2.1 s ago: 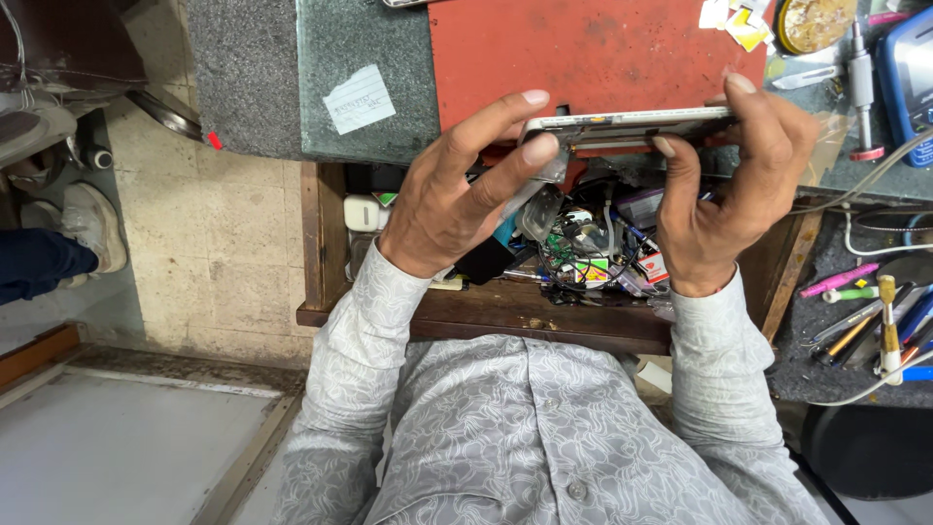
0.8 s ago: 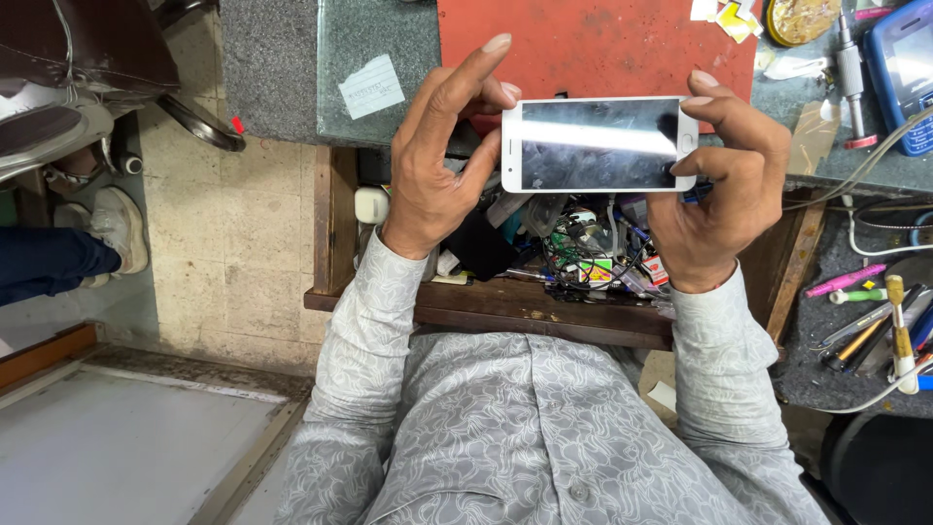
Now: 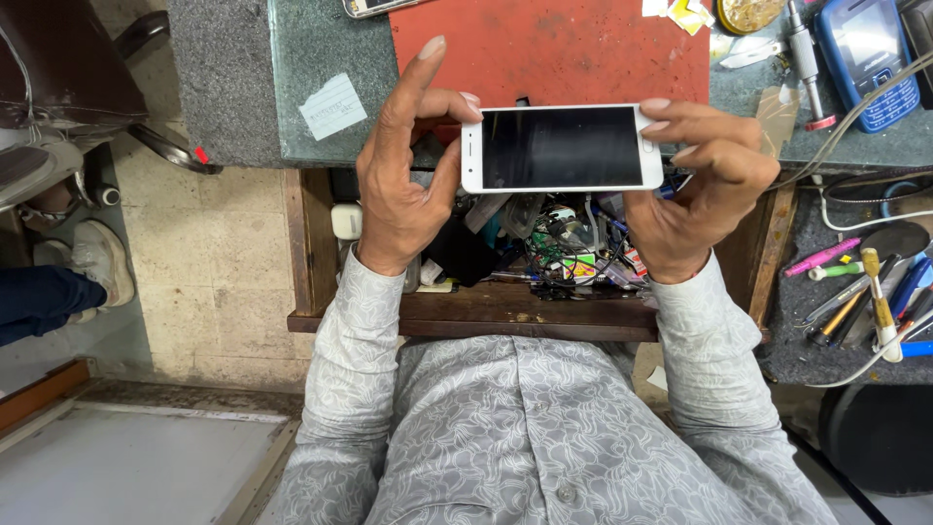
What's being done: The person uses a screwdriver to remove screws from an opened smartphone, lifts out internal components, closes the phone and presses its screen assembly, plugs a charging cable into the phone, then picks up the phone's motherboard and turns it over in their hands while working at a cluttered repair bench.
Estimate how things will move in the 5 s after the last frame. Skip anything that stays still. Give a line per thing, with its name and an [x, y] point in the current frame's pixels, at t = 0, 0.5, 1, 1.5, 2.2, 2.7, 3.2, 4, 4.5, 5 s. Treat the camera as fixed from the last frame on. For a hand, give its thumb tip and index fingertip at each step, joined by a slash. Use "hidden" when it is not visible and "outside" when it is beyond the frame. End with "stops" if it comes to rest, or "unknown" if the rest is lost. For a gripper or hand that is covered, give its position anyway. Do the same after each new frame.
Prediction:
white smartphone: [561, 149] [561, 110] [555, 104] [542, 114] [667, 65] [738, 36] [607, 71] [554, 91] [562, 92] [570, 80]
phone back cover: [382, 6] [382, 6] [382, 6] [382, 6] [382, 6] outside [518, 90] hidden hidden [572, 35]
left hand: [476, 135]/[433, 58] [475, 122]/[407, 45] [472, 118]/[397, 36] [466, 92]/outside outside outside [465, 71]/[476, 19] [469, 69]/[494, 24] [482, 80]/[492, 26] [479, 78]/[475, 30]
right hand: [610, 146]/[692, 154] [633, 126]/[669, 101] [628, 130]/[655, 106] [630, 149]/[610, 137] [657, 167]/[667, 81] [682, 147]/[738, 46] [609, 152]/[650, 67] [577, 156]/[586, 79] [576, 155]/[618, 29] [621, 114]/[668, 30]

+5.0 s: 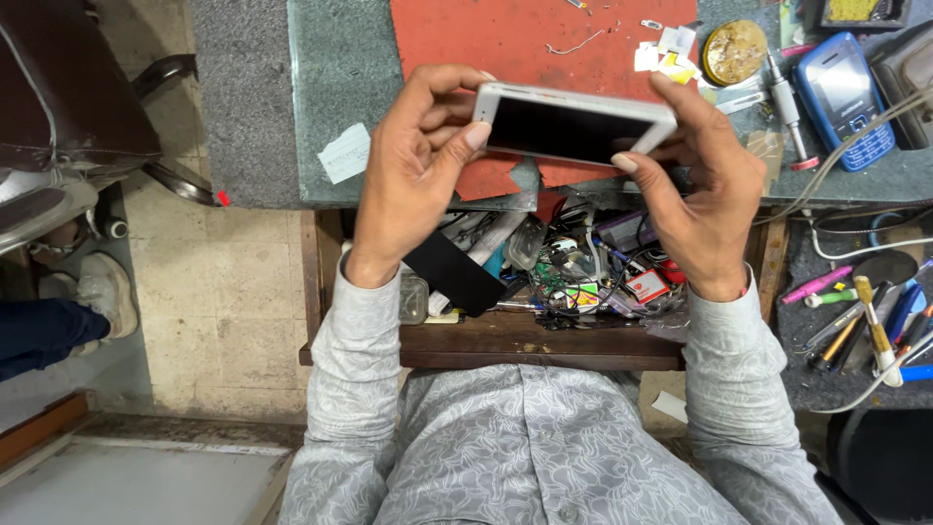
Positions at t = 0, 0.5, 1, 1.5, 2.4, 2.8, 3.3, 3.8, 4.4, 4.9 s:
white smartphone: [571, 127] [578, 136] [577, 144] [577, 151] [593, 164] [595, 157] [627, 201] [612, 204] [557, 176] [570, 156]
phone back cover: [576, 96] [576, 126] [575, 137] [574, 146] [596, 158] [598, 156] [631, 193] [610, 173] [561, 176] [572, 154]
left hand: [488, 126]/[484, 84] [511, 138]/[521, 110] [512, 140]/[525, 121] [517, 140]/[521, 133] [528, 153]/[542, 142] [537, 155]/[541, 136] [597, 205]/[611, 174] [603, 221]/[604, 193] [511, 185]/[503, 160] [538, 156]/[536, 147]
right hand: [620, 156]/[660, 83] [626, 146]/[649, 119] [628, 148]/[643, 122] [605, 155]/[617, 136] [649, 159]/[632, 142] [640, 153]/[648, 129] [667, 175]/[673, 169] [630, 195]/[639, 184] [624, 171]/[618, 151] [615, 161]/[609, 146]

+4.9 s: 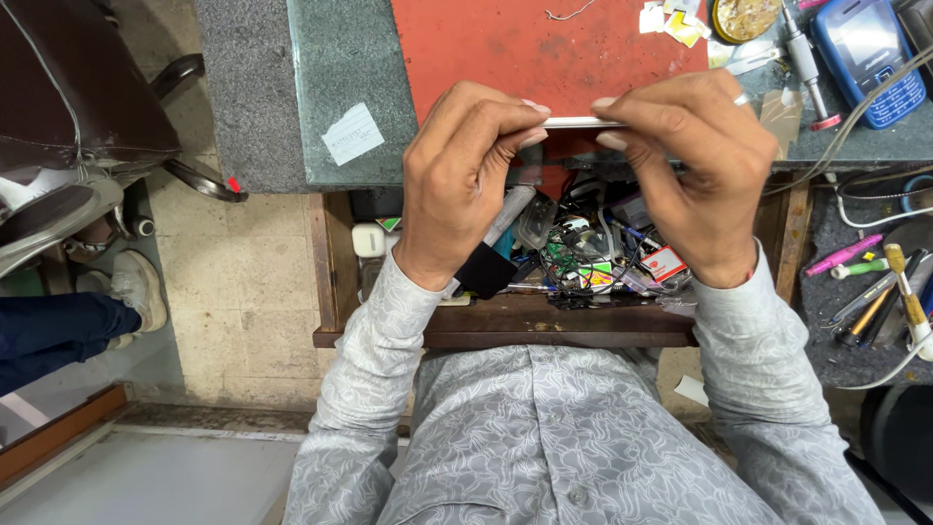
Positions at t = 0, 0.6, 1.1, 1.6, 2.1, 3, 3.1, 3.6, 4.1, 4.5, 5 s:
white smartphone: [571, 124] [594, 106] [592, 105] [565, 87] [607, 130] [618, 188] [610, 210] [443, 92] [458, 48] [451, 39] [474, 82]
white charging cable: [892, 372] [892, 372] [892, 372] [892, 372] [892, 372] [892, 372] [892, 372] [892, 372] [892, 372] outside [852, 396]
left hand: [539, 126]/[536, 116] [526, 111]/[535, 85] [510, 104]/[521, 77] [493, 93]/[487, 56] [567, 186]/[570, 122] [585, 237]/[583, 196] [585, 258]/[585, 220] [451, 98]/[515, 80] [400, 35]/[520, 37] [377, 28]/[522, 14] [373, 53]/[512, 62]
right hand: [619, 128]/[611, 111] [651, 117]/[646, 83] [669, 106]/[674, 89] [644, 115]/[674, 48] [653, 119]/[689, 37] [675, 96]/[677, 99] [661, 117]/[653, 111] outside [814, 209]/[838, 217] [910, 263]/[926, 260] [815, 403]/[826, 406]

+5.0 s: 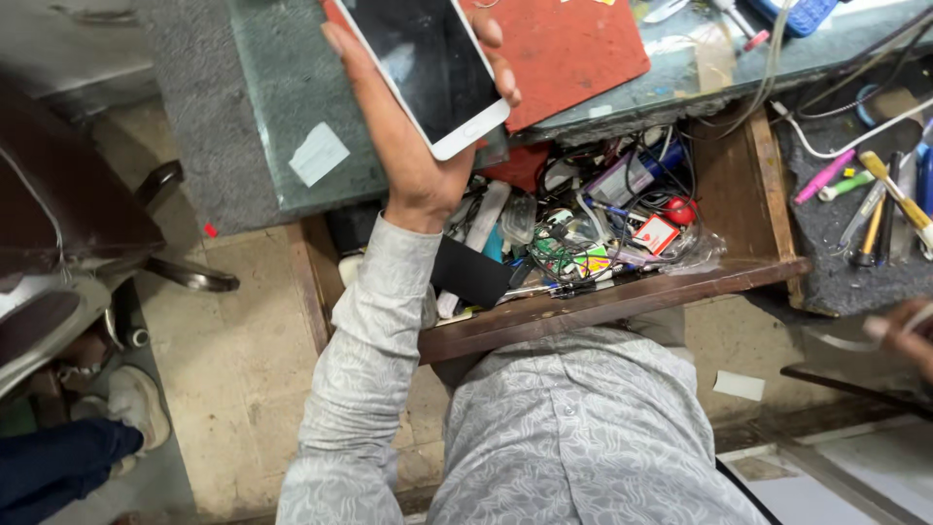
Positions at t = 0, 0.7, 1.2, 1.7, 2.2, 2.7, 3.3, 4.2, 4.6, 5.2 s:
white smartphone: [423, 61] [410, 50] [417, 54] [428, 58] [429, 57] [423, 54] [406, 52] [405, 63] [412, 63] [417, 75]
white charging cable: [897, 328] [830, 377] [683, 107] [664, 91] [674, 93] [674, 110] [660, 122] [651, 117] [648, 115] [664, 56]
left hand: [322, 50]/[454, 36] [349, 47]/[421, 12] [342, 38]/outside [357, 42]/outside [376, 45]/outside [398, 52]/outside [313, 52]/outside [303, 47]/[427, 12] [317, 44]/[435, 7] [322, 52]/outside
right hand: [862, 352]/[875, 352] [722, 347]/[707, 315] [542, 116]/[552, 88] [536, 145]/[549, 120] [535, 141]/[547, 120] [538, 146]/[541, 121] [513, 186]/[530, 165] [464, 273]/[484, 270] [469, 305]/[488, 284] [484, 200]/[490, 159]

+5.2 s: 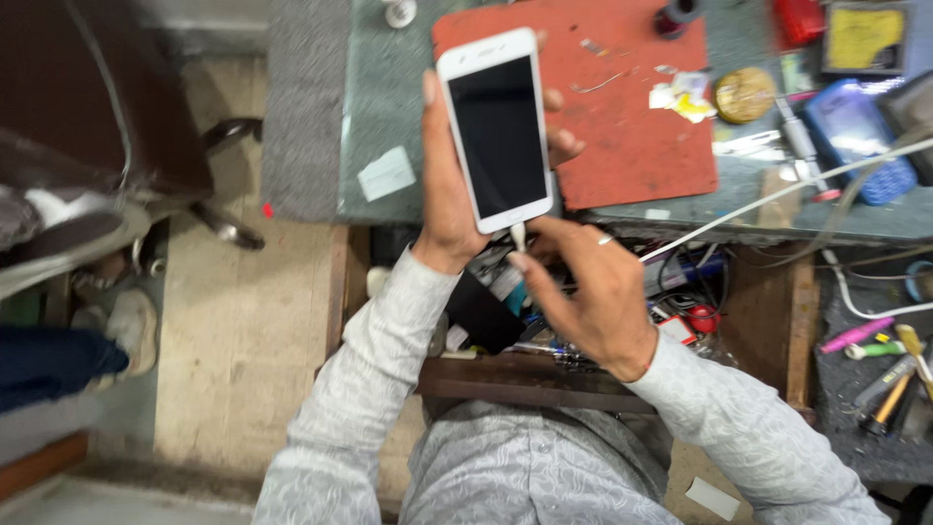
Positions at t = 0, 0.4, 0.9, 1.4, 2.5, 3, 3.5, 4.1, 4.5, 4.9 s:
white smartphone: [496, 131] [461, 142] [453, 125] [456, 131] [493, 118] [483, 126] [472, 135] stops
white charging cable: [729, 217] [797, 183] [906, 128] [928, 111] [823, 258] hidden hidden hidden hidden hidden
grimy grey plastic box: hidden hidden hidden hidden hidden [417, 331] [417, 331] [470, 263] [477, 268] [477, 269]
left hand: [419, 89]/[532, 70] [405, 83]/[509, 57] [395, 80]/[505, 53] [400, 78]/[510, 59] [417, 79]/[508, 65] unknown
right hand: [520, 259]/[537, 224] [506, 253]/[517, 222] [501, 252]/[512, 209] [501, 253]/[509, 212] [614, 356]/[598, 290] [785, 345]/[795, 331] [454, 344]/[436, 300] [505, 261]/[502, 236] stops

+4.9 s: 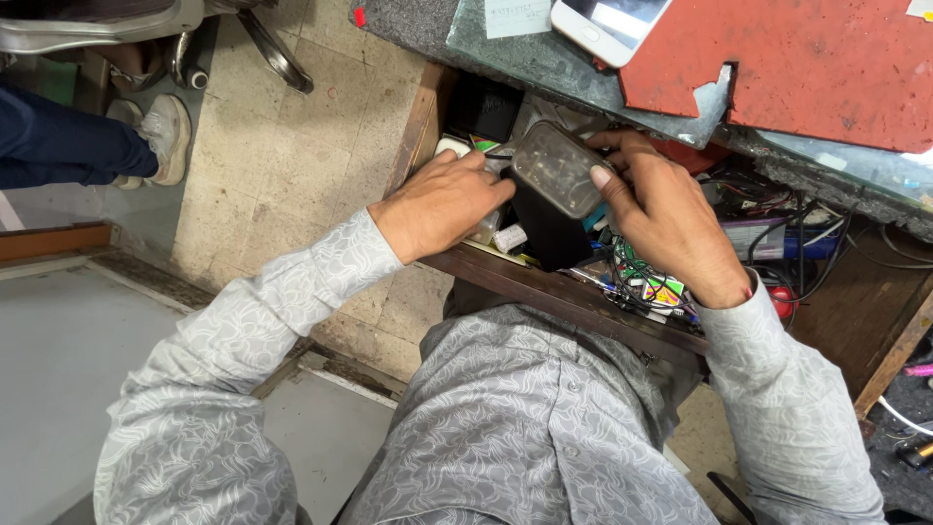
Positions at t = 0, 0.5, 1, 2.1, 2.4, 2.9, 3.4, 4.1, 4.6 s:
grimy grey plastic box: [560, 169] [487, 217] [487, 217] hidden hidden hidden hidden hidden hidden
clear plastic box of small metal parts: [484, 222] [540, 131] [787, 71] [763, 39] [754, 43] stops
left hand: [472, 217]/[496, 201] [537, 125]/[571, 70] [800, 57]/outside [689, 46]/outside [681, 31]/outside [686, 39]/outside [686, 40]/outside [675, 33]/outside [674, 32]/outside
right hand: [596, 170]/[595, 139] [519, 208]/[521, 175] [746, 185]/[811, 131] outside outside outside outside outside outside

